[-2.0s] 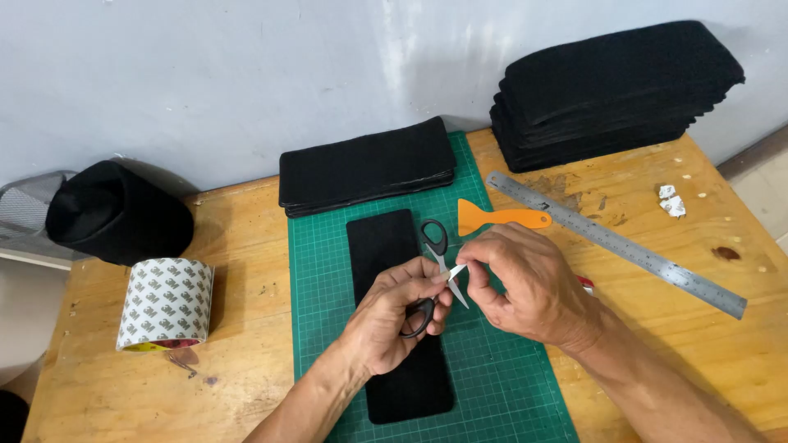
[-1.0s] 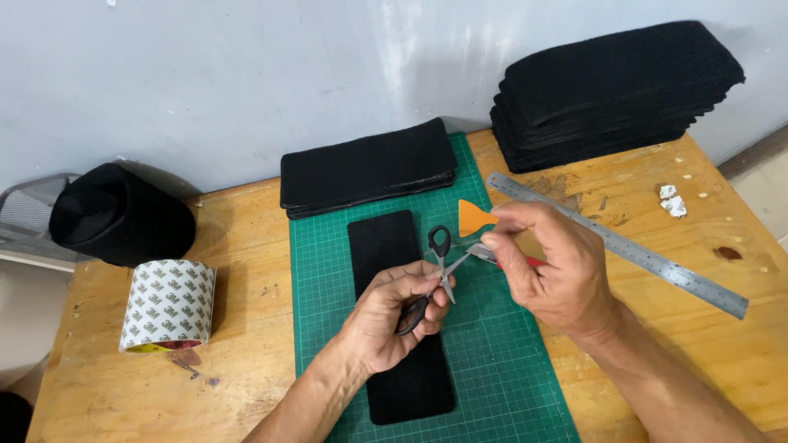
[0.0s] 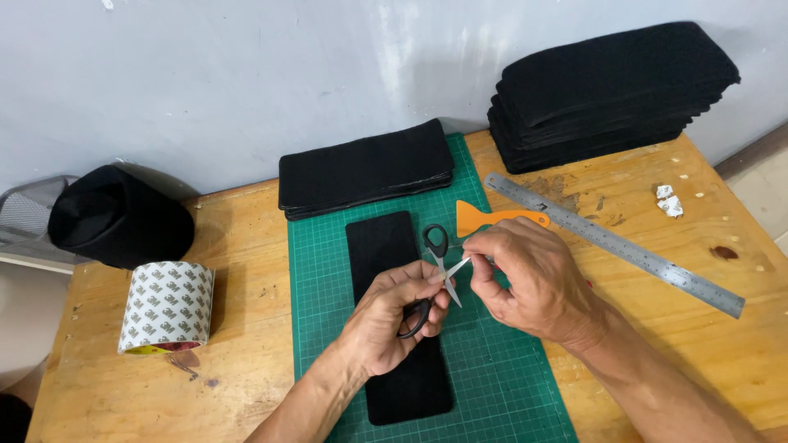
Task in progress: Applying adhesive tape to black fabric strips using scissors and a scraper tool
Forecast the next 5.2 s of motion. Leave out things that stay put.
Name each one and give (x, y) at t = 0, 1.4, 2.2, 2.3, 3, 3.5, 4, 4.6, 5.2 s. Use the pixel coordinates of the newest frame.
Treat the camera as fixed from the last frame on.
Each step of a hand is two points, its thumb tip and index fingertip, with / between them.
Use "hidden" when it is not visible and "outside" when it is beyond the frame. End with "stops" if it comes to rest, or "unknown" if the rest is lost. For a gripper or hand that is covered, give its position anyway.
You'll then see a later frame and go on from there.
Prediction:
black-handled scissors: (443, 276) (433, 264) (433, 263) (431, 262) (434, 264) (435, 261) (435, 262) (435, 255) (404, 241)
left hand: (444, 283)/(442, 288) (427, 273)/(430, 267) (425, 281)/(422, 257) (424, 275)/(421, 256) (429, 275)/(425, 258) (431, 270)/(427, 255) (432, 272)/(426, 258) (426, 271)/(421, 255) (395, 253)/(394, 238)
right hand: (470, 255)/(471, 249) (461, 255)/(454, 272) (453, 270)/(444, 261) (454, 270)/(444, 261) (448, 268)/(451, 280) (464, 270)/(457, 282) (468, 269)/(460, 284) (437, 273)/(429, 280) (482, 250)/(491, 230)

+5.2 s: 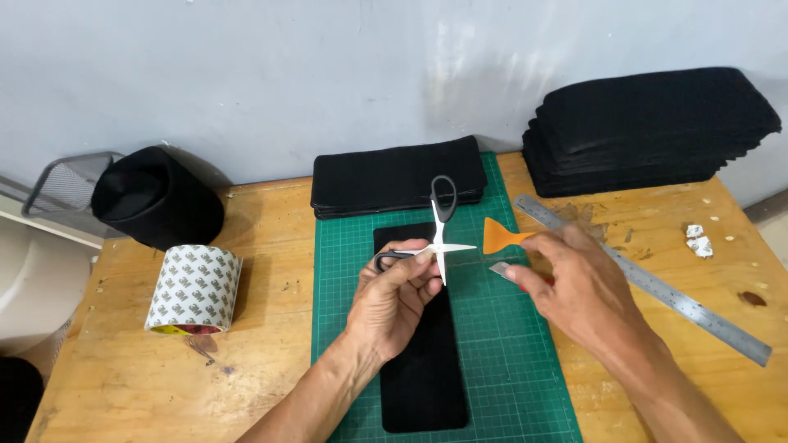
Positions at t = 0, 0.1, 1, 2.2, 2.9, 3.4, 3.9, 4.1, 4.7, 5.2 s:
black-handled scissors: (437, 247) (438, 246) (451, 262) (463, 267) (460, 278) stops
red utility knife: (501, 268) (524, 275) (534, 276) (528, 285) (527, 278) (525, 283) (523, 294) (524, 294) (528, 290) (538, 287)
left hand: (428, 257)/(428, 243) (428, 257)/(427, 243) (446, 267)/(443, 256) (455, 271)/(451, 261) (459, 280)/(457, 269) stops
right hand: (512, 265)/(522, 246) (507, 281)/(514, 255) (509, 275)/(509, 244) (493, 260)/(486, 262) (495, 259)/(489, 262) (492, 263)/(484, 270) (484, 268)/(478, 276) (487, 268)/(480, 275) (492, 263)/(482, 272) (501, 253)/(495, 258)

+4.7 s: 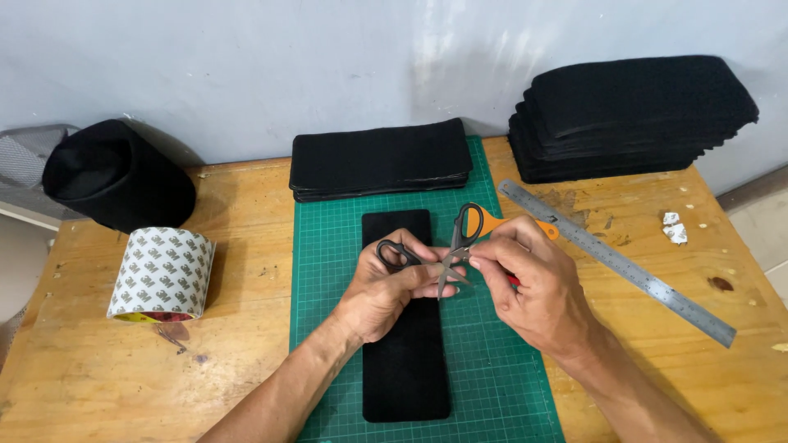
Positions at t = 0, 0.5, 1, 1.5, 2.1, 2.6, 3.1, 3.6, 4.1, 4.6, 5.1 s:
black-handled scissors: (446, 265) (445, 265) (440, 261) (428, 243) (451, 258) (460, 279) (456, 264) (441, 253) (448, 257) stops
red utility knife: (512, 278) (523, 275) (516, 273) (514, 270) (523, 313) (538, 331) (543, 320) (535, 301) (517, 273) (534, 250) (527, 255)
left hand: (445, 269)/(439, 260) (442, 267)/(436, 257) (435, 264)/(428, 234) (426, 248)/(407, 234) (446, 267)/(428, 251) (445, 281)/(450, 240) (445, 271)/(453, 267) (447, 266)/(449, 264) (454, 269)/(454, 271) (455, 273)/(456, 270) (450, 267)/(452, 264)
right hand: (476, 251)/(467, 260) (486, 241)/(480, 245) (476, 262)/(473, 260) (478, 261)/(476, 255) (466, 269)/(478, 244) (478, 286)/(476, 272) (490, 257)/(492, 261) (515, 235)/(510, 221) (481, 278)/(478, 246) (497, 250)/(497, 220) (502, 251)/(493, 234)

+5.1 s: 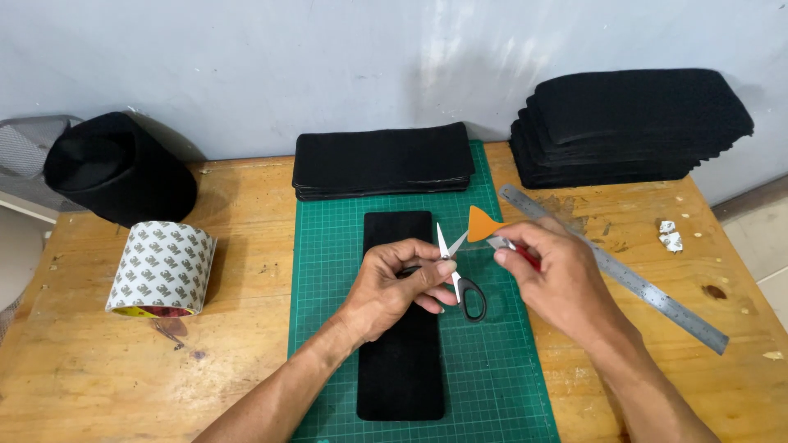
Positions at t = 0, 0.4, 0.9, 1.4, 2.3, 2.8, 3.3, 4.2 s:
black-handled scissors: (447, 261) (449, 264) (451, 266) (451, 264) (421, 269) (432, 271) (441, 250) (443, 249)
red utility knife: (527, 257) (507, 261) (507, 270) (500, 271) (601, 306) (558, 279) stops
left hand: (451, 268)/(453, 264) (450, 264)/(453, 270) (453, 267)/(456, 268) (452, 266)/(455, 271) (419, 278)/(420, 267) (425, 265)/(415, 262) (423, 258)/(426, 241) (412, 244)/(415, 226)
right hand: (502, 253)/(493, 236) (493, 263)/(487, 253) (474, 255)/(481, 248) (471, 259)/(476, 257) (482, 255)/(485, 245) (456, 291)/(441, 301) (459, 292)/(465, 263) (477, 276)/(479, 222)

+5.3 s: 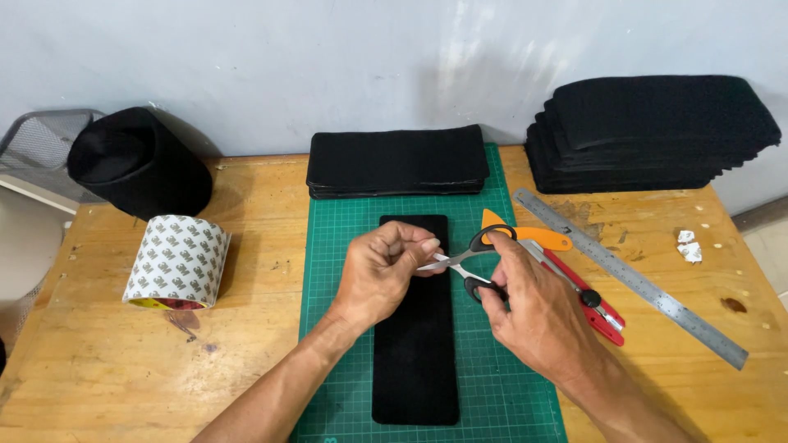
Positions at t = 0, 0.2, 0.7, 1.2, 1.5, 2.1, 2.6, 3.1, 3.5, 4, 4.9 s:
black-handled scissors: (453, 261) (455, 260) (455, 273) (456, 281) (453, 285) (444, 290) (489, 245) (482, 257) stops
black fabric strip: (415, 317) (415, 317) (415, 317) (415, 317) (415, 317) (415, 317) (416, 317) (432, 321) (439, 314) (421, 253) (385, 189)
left hand: (434, 243)/(434, 242) (423, 232)/(434, 231) (419, 241)/(435, 244) (438, 270)/(437, 247) (441, 272)/(432, 253) (415, 234)/(423, 232) (404, 254)/(374, 198) (408, 243)/(398, 213) (415, 230)/(401, 211) (425, 231)/(419, 215) (430, 250)/(413, 215)
right hand: (485, 293)/(488, 237) (485, 291)/(493, 239) (467, 317)/(463, 262) (460, 342)/(442, 275) (458, 344)/(444, 281) (466, 345)/(454, 271) (508, 276)/(517, 255) (507, 272)/(504, 270) (465, 289)/(489, 317) (479, 272)/(475, 304) (516, 269)/(526, 258)

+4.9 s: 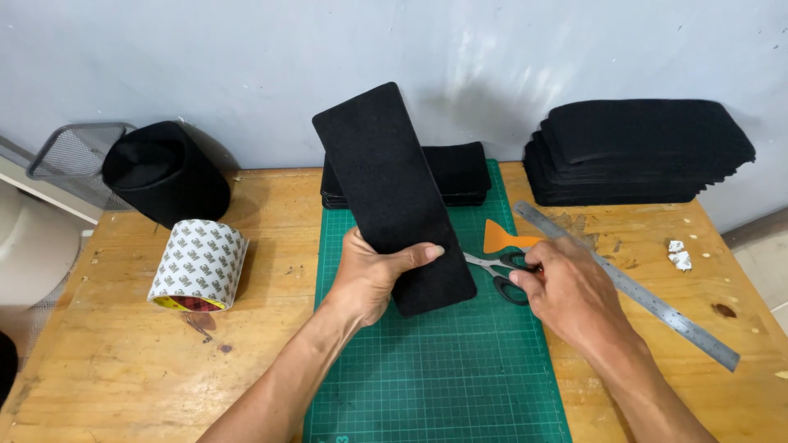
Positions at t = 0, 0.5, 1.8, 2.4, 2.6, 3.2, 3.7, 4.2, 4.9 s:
black-handled scissors: (490, 265) (482, 269) (469, 271) (469, 274) (468, 268) (482, 252) (486, 224) (500, 222) (504, 256)
black fabric strip: (394, 199) (386, 197) (384, 197) (390, 199) (389, 198) (389, 202) (403, 214) (442, 236) (441, 241)
left hand: (438, 253)/(422, 221) (433, 245)/(414, 214) (424, 241)/(406, 222) (427, 245)/(412, 223) (426, 245)/(409, 223) (425, 241)/(409, 223) (445, 244)/(433, 228) (481, 277)/(465, 265) (459, 263)/(444, 267)
right hand: (517, 273)/(526, 264) (511, 290)/(511, 266) (467, 303)/(484, 306) (465, 304)/(489, 307) (463, 301)/(494, 305) (477, 286)/(487, 295) (485, 268)/(501, 243) (491, 261)/(516, 235) (512, 285)/(516, 266)

